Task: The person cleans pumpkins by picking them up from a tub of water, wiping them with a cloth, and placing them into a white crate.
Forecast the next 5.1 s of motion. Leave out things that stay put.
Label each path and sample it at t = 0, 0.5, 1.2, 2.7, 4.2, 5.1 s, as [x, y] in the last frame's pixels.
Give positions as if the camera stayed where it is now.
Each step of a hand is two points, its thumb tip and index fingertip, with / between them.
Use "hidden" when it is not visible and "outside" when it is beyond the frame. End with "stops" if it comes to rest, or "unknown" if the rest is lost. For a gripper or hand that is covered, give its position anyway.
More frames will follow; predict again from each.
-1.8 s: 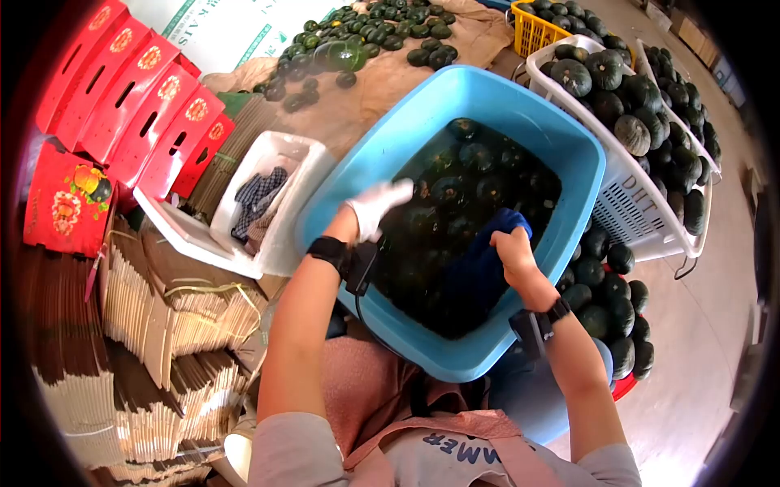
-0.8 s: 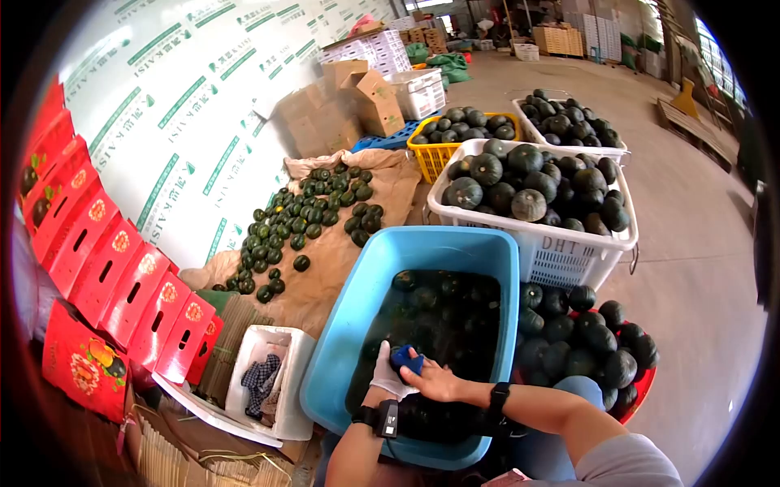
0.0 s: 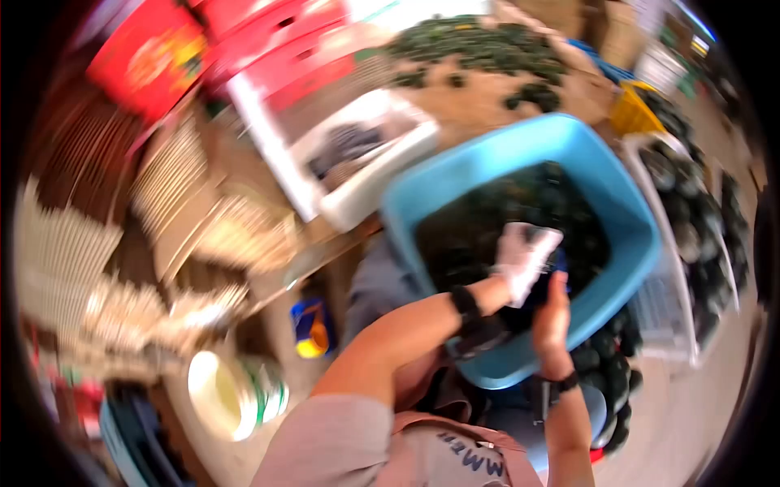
blue cloth: [555, 265] hidden hidden [566, 285] [546, 222] [558, 269]
dark green pumpkin: [536, 253] [574, 271] [559, 262] [503, 307] [500, 242] [482, 234]
left hand: [546, 233]/[535, 238] [560, 258]/[549, 241] [563, 281]/[546, 197] [541, 306]/[548, 264] [537, 216]/[539, 227] [533, 217]/[552, 233]
right hand: [562, 269]/[539, 255] [590, 257]/[564, 248] [600, 268]/[588, 252] [548, 280]/[541, 274] [550, 218]/[531, 226] [556, 277]/[557, 253]

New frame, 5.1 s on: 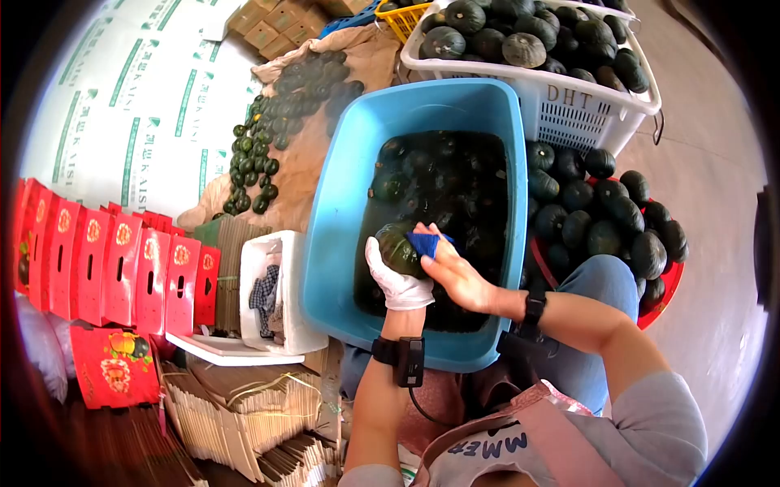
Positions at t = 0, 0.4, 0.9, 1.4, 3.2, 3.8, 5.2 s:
blue cloth: [427, 245] [431, 216] [424, 237] [417, 261] hidden [409, 240] [434, 241]
dark green pumpkin: [400, 251] [438, 257] [443, 250] [415, 260] [282, 191] stops
left hand: [368, 238]/[397, 225] [426, 248]/[422, 221] [372, 249]/[387, 228] [370, 248]/[403, 232] [415, 220]/[407, 226] [423, 250]/[413, 234] [408, 230]/[407, 234]
right hand: [426, 256]/[416, 232] [443, 208]/[417, 214] [441, 217]/[429, 229] [422, 281]/[407, 251] [461, 222]/[480, 209] [414, 267]/[415, 239] [424, 253]/[422, 261]

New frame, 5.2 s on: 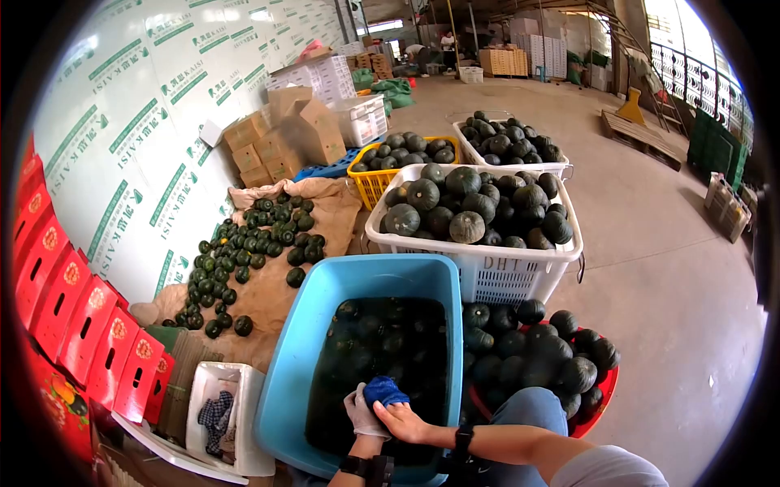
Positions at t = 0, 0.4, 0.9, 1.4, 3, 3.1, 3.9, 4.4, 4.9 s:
blue cloth: [385, 391] [390, 383] [396, 372] [408, 378] [415, 389] [418, 402] [408, 371] [388, 373] [395, 376]
dark green pumpkin: [379, 407] [386, 399] [377, 395] [389, 409] [311, 366] [251, 295] hidden hidden hidden
dark green pumpkin: hidden hidden hidden hidden hidden hidden [378, 377] [392, 408] [396, 409]
left hand: [362, 382]/[360, 384] [378, 389]/[372, 375] [375, 393]/[364, 376] [394, 413]/[388, 395] [298, 374]/[296, 356] [252, 336]/[264, 328] [359, 360]/[387, 359] [362, 386]/[384, 383] [369, 389]/[393, 387]
right hand: [377, 399]/[374, 406] [393, 365]/[376, 385] [390, 366]/[377, 375] [386, 375]/[386, 384] [404, 391]/[405, 387] [405, 390]/[408, 387] [396, 378]/[399, 375] [398, 347]/[378, 369] [389, 367]/[384, 386]

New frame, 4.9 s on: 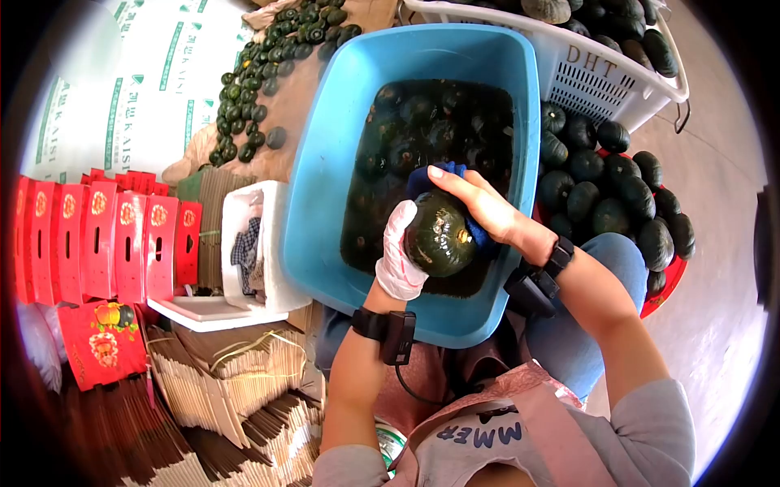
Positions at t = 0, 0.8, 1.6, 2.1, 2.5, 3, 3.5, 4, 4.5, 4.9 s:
blue cloth: [441, 180] [441, 194] [443, 203] [448, 205] [450, 204] [444, 198] [429, 174] [437, 185] [443, 203] [442, 250]
dark green pumpkin: [440, 233] [439, 245] [435, 250] [437, 252] [439, 251] [418, 228] [440, 227] [397, 219] [394, 217] [412, 202]
left hand: [402, 199]/[439, 197] [398, 204]/[445, 209] [406, 216]/[444, 213] [404, 217]/[440, 215] [410, 218]/[441, 215] [383, 197]/[423, 182] [404, 203]/[428, 190] [349, 218]/[383, 175] [351, 197]/[386, 180] [339, 198]/[386, 182]
right hand: [431, 165]/[426, 195] [448, 244]/[421, 201] [449, 247]/[425, 208] [445, 245]/[428, 211] [443, 219]/[430, 214] [446, 213]/[426, 195] [443, 142]/[420, 168] [434, 259]/[417, 164] [421, 251]/[412, 201] [431, 224]/[414, 191]

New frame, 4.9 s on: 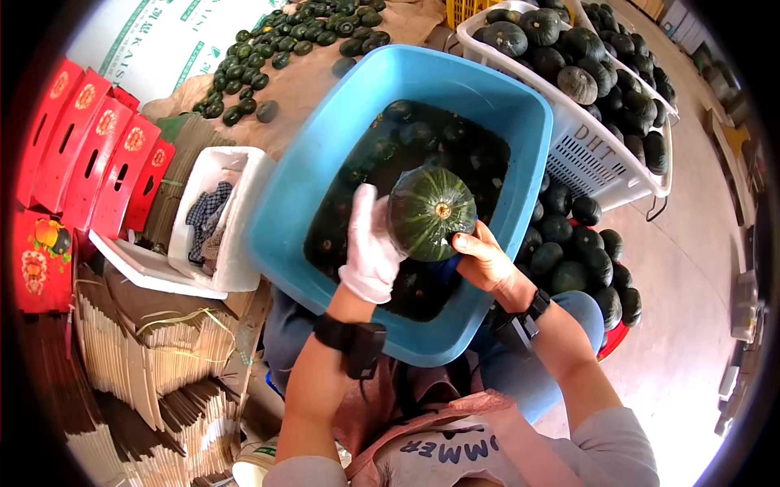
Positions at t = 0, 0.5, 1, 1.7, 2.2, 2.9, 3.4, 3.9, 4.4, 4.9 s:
blue cloth: [448, 265] [445, 221] [462, 242] [436, 215] [409, 187] [448, 207] [471, 219] [460, 222] [450, 225] [439, 227]
dark green pumpkin: [431, 213] [397, 210] [366, 167] hidden hidden hidden hidden hidden hidden hidden
dark green pumpkin: hidden hidden hidden hidden hidden [451, 237] [419, 226] [454, 249] [443, 226] [445, 221]
left hand: [359, 186]/[409, 187] [377, 191]/[405, 182] [344, 156]/[377, 149] [395, 210]/[382, 201] [400, 175]/[417, 178] [467, 249]/[455, 192] [432, 202]/[409, 181] [466, 231]/[452, 220] [450, 216]/[432, 195] [462, 261]/[428, 196]
right hand: [451, 238]/[432, 204] [422, 258]/[421, 219] [468, 188]/[458, 192] [413, 208]/[421, 211] [413, 214]/[413, 177] [448, 201]/[430, 215] [446, 203]/[439, 218] [465, 186]/[434, 215] [478, 195]/[436, 205] [424, 239]/[417, 218]

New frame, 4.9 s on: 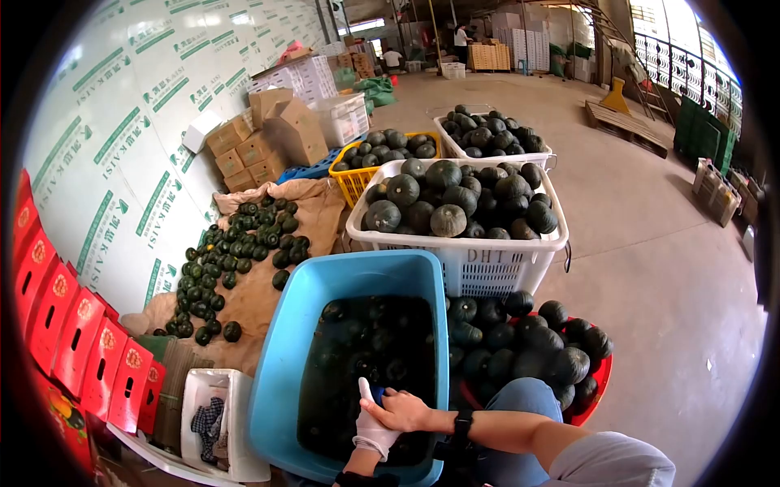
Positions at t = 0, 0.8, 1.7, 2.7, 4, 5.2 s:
blue cloth: [379, 394] [398, 357] [385, 376] [393, 391] [392, 384] [396, 373]
dark green pumpkin: [378, 389] [376, 383] [385, 406] hidden [269, 339] hidden
left hand: [409, 409]/[363, 376] [386, 387]/[366, 376] [371, 391]/[379, 382] [364, 425]/[351, 413] [266, 345]/[286, 348] [386, 425]/[380, 423]
right hand: [369, 407]/[362, 394] [394, 361]/[379, 368] [376, 367]/[384, 385] [381, 400]/[383, 392] [370, 386]/[387, 395] [376, 389]/[394, 382]

